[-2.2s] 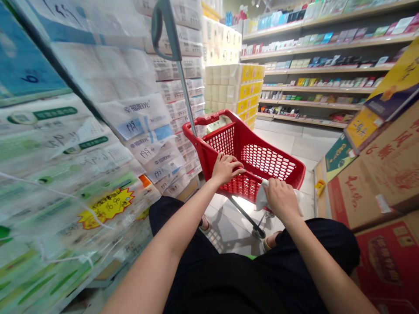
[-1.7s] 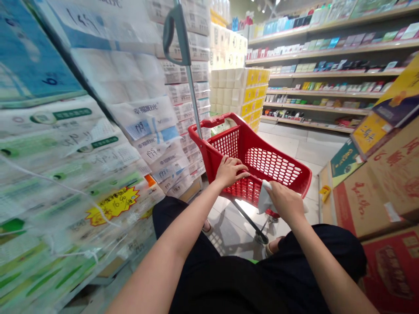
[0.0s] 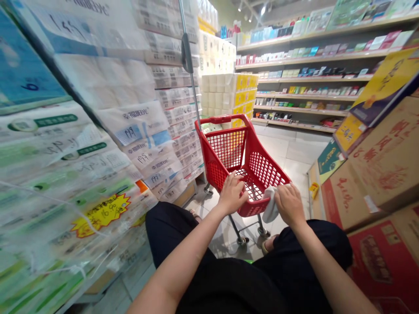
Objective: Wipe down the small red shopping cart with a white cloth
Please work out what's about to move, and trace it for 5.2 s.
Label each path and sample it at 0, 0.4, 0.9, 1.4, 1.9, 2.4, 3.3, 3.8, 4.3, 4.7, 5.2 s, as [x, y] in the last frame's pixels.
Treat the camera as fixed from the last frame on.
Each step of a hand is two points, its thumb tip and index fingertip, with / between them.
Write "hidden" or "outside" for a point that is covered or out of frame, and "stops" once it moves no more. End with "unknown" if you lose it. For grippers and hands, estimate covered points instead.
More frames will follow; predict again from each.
white cloth: [271, 204] [252, 212] [271, 206] [257, 213] [262, 201] [262, 204] [267, 198] [267, 186] [266, 196] [267, 177] [265, 183]
left hand: [247, 193]/[245, 192] [246, 193]/[248, 193] [247, 195]/[250, 196] [237, 194]/[242, 195] [256, 194]/[254, 186] [251, 203]/[245, 202] [247, 202]/[242, 201] [248, 200]/[242, 201] [250, 201]/[244, 202] [249, 202]/[242, 204] [248, 202]/[240, 203]
right hand: [274, 194]/[272, 192] [252, 205]/[252, 203] [275, 194]/[275, 197] [254, 206]/[259, 208] [244, 200]/[242, 200] [264, 200]/[263, 195] [270, 188]/[263, 183] [270, 178]/[268, 173] [276, 190]/[276, 186] [270, 167]/[270, 164] [268, 178]/[268, 174]

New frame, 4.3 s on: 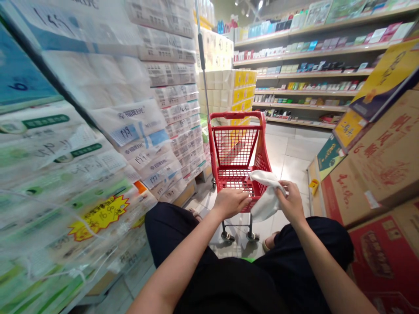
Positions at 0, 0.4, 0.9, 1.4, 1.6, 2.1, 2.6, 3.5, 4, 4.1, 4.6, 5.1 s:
small red shopping cart: [238, 162] [238, 162] [236, 162] [237, 162] [238, 162] [236, 163] [236, 162] [239, 162] [242, 164] [244, 165] [255, 163] [261, 162]
white cloth: [267, 194] [267, 175] [265, 181] [253, 206] [250, 205] [265, 187] [260, 198] [254, 207] [265, 183] [268, 180] [261, 181] [246, 195]
left hand: [251, 200]/[245, 201] [250, 201]/[243, 203] [249, 201]/[241, 202] [247, 203]/[245, 202] [245, 204]/[245, 202] [248, 204]/[240, 202] [248, 204]/[240, 200] [237, 206]/[235, 204] [234, 203]/[231, 203] [233, 204]/[230, 205] [228, 182]/[229, 185] [243, 198]/[239, 188]
right hand: [277, 188]/[277, 184] [270, 165]/[270, 161] [269, 176]/[269, 172] [258, 196]/[261, 196] [253, 198]/[256, 197] [268, 174]/[267, 172] [263, 190]/[260, 185] [257, 198]/[257, 197] [266, 173]/[261, 171] [268, 170]/[264, 168] [266, 170]/[265, 173] [248, 183]/[249, 181]

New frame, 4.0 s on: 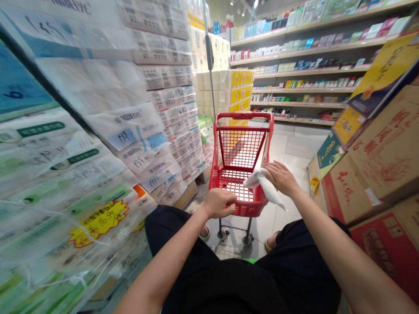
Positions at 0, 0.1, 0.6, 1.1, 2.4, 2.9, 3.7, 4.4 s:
small red shopping cart: [241, 165] [243, 166] [253, 164] [259, 163] [258, 163] [256, 161] [260, 161] [260, 163]
white cloth: [264, 184] [267, 181] [260, 182] [246, 197] [236, 198] [260, 182] [232, 199] [242, 185]
left hand: [233, 205]/[231, 205] [232, 206]/[230, 207] [227, 184]/[229, 187] [243, 200]/[239, 189] [231, 198]/[222, 193] [227, 199]/[217, 193] [227, 198]/[223, 191] [226, 192]/[222, 179]
right hand: [266, 174]/[261, 171] [267, 170]/[263, 168] [265, 171]/[264, 173] [247, 185]/[248, 182] [234, 194]/[234, 185] [256, 178]/[258, 174] [230, 193]/[233, 189] [241, 179]/[245, 176]

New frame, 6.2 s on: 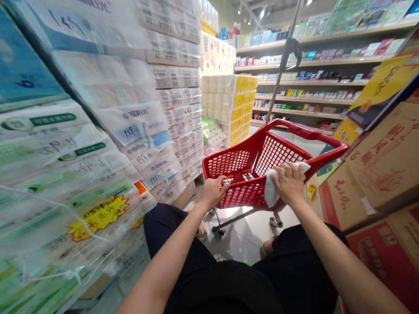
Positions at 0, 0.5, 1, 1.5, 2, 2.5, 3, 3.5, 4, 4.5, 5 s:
white cloth: [276, 183] [229, 197] [239, 184] [218, 197] [222, 194] [227, 192] [248, 183] [243, 195] [284, 164] [296, 170] [240, 197]
left hand: [229, 184]/[227, 181] [230, 186]/[229, 173] [253, 184]/[253, 176] [218, 194]/[224, 188] unknown
right hand: [272, 177]/[273, 167] [240, 192]/[234, 175] [266, 174]/[265, 177] [268, 174]/[269, 179] [268, 174]/[269, 180] [271, 177]/[270, 176] [269, 175]/[264, 172] [238, 188]/[236, 175] [287, 171]/[280, 161] [284, 182]/[288, 170] [224, 207]/[227, 193]

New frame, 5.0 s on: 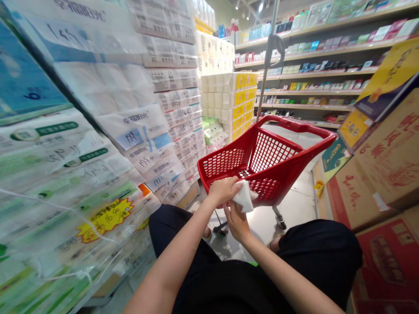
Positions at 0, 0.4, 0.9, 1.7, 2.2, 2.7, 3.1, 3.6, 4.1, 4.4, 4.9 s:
white cloth: [242, 196] [261, 188] [281, 186] [266, 192] [271, 190] [279, 192] [276, 189] [272, 196] [269, 192] [262, 195] [284, 179]
left hand: [242, 185]/[237, 185] [244, 186]/[238, 187] [256, 192]/[245, 189] [253, 190]/[244, 189] [254, 191]/[245, 188] [254, 192]/[245, 189] [255, 192]/[245, 188] [253, 190]/[245, 188] [251, 188]/[245, 188] [250, 188]/[246, 188] [251, 191]/[249, 186]
right hand: [226, 207]/[229, 192] [244, 194]/[252, 182] [279, 181]/[286, 174] [250, 195]/[254, 186] [257, 194]/[263, 186] [267, 197]/[272, 189] [268, 191]/[273, 184] [262, 201]/[266, 193] [263, 193]/[267, 185] [247, 202]/[248, 195] [288, 173]/[294, 167]

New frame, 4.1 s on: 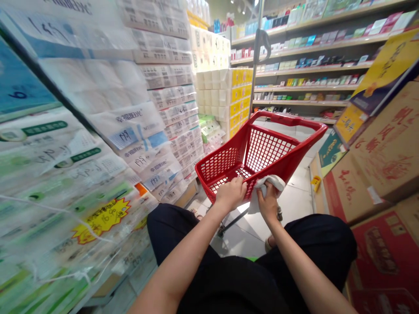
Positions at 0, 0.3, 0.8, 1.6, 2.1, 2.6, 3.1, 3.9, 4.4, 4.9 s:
white cloth: [266, 188] [258, 192] [280, 176] [268, 170] [298, 159] [259, 187] [273, 173] [263, 184] [256, 191] [263, 176]
left hand: [247, 184]/[242, 185] [247, 185]/[243, 185] [247, 187]/[246, 183] [246, 185]/[241, 171] [247, 189]/[248, 179] stops
right hand: [260, 189]/[264, 182] [243, 199]/[245, 192] [284, 169]/[290, 163] [266, 176]/[261, 167] [290, 168]/[299, 154] [239, 204]/[247, 190] [258, 185]/[269, 176] unknown

